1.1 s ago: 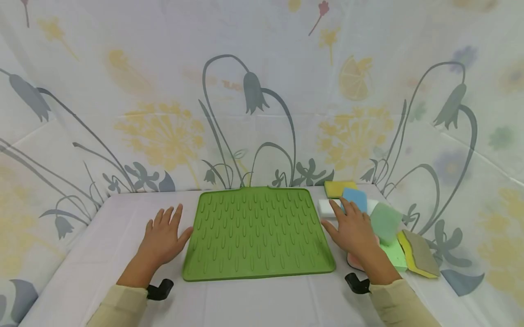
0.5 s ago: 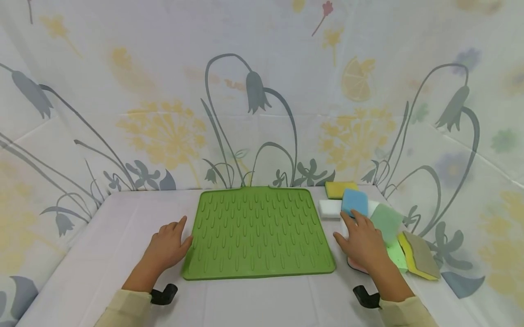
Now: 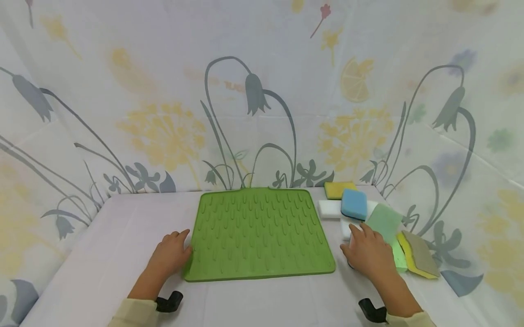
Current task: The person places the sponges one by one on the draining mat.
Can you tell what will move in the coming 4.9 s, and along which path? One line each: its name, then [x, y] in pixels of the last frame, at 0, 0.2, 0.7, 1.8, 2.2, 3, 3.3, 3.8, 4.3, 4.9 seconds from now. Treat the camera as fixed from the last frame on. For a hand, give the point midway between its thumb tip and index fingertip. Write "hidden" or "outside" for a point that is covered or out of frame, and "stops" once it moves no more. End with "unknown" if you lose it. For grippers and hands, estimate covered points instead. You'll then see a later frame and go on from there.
pink sponge: hidden hidden hidden [332, 227] [317, 223] [289, 215] [280, 212] [270, 208] [258, 205] [247, 203]
right hand: [347, 236] [349, 243] [350, 246] [330, 227] [315, 223] [287, 215] [279, 212] [268, 209] [256, 208] [244, 203]

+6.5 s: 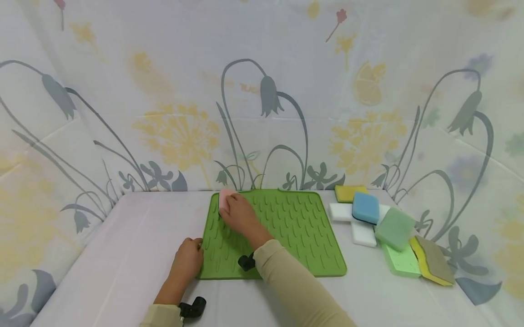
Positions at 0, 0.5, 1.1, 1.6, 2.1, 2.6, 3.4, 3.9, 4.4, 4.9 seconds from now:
right hand: [227, 201] [223, 205] [219, 211] [218, 211] [220, 210] [231, 208] [255, 208] [271, 207] [290, 207] [310, 207]

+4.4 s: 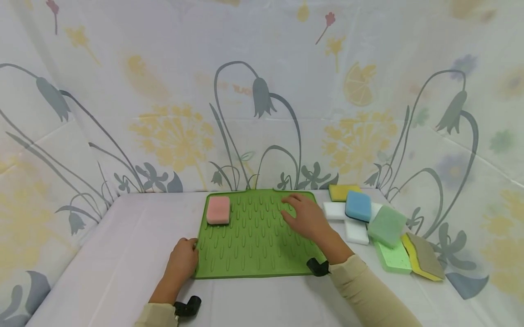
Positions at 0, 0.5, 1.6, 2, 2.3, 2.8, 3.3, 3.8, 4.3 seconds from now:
blue sponge: [358, 206] [358, 206] [358, 206] [360, 205] [359, 205] [358, 205] [357, 204] [353, 200] [341, 204]
right hand: [283, 206] [303, 206] [336, 206] [341, 206] [344, 206] [346, 207] [346, 207] [341, 206] [330, 209]

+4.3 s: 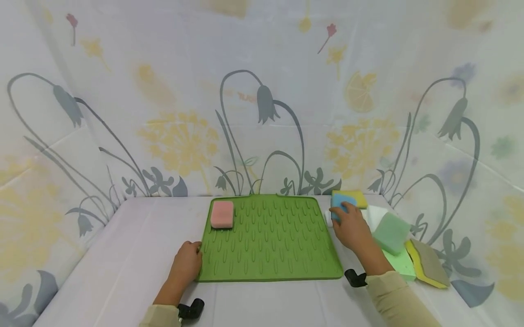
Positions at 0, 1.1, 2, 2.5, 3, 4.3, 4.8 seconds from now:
blue sponge: [344, 208] [309, 215] [279, 225] [267, 229] [254, 233] [228, 240] [224, 241]
right hand: [333, 214] [301, 224] [271, 235] [260, 238] [248, 242] [220, 248] [215, 249]

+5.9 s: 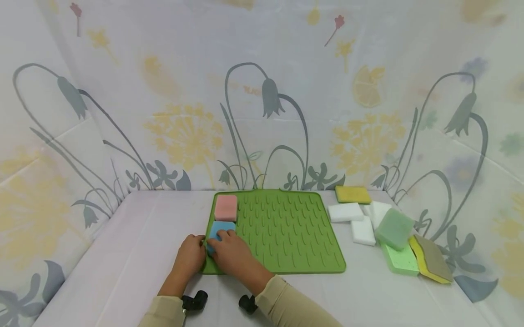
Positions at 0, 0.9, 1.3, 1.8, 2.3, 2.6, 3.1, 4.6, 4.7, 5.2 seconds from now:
right hand: [214, 245] [229, 240] [237, 238] [255, 234] [276, 232] [289, 232] [306, 230] [354, 229] [356, 229] [368, 228]

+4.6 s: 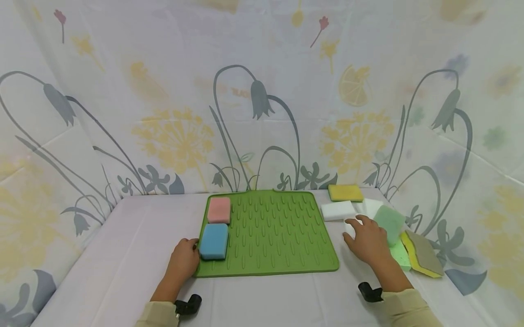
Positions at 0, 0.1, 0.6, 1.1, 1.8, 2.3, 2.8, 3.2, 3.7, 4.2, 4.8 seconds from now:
pale green sponge: [387, 224] [387, 224] [387, 224] [388, 224] [387, 224] [386, 223] [375, 219] [362, 218] [343, 215] [328, 212] [311, 204]
right hand: [347, 227] [349, 227] [360, 226] [366, 227] [371, 228] [369, 227] [360, 226] [349, 223] [331, 220] [316, 216] [301, 212]

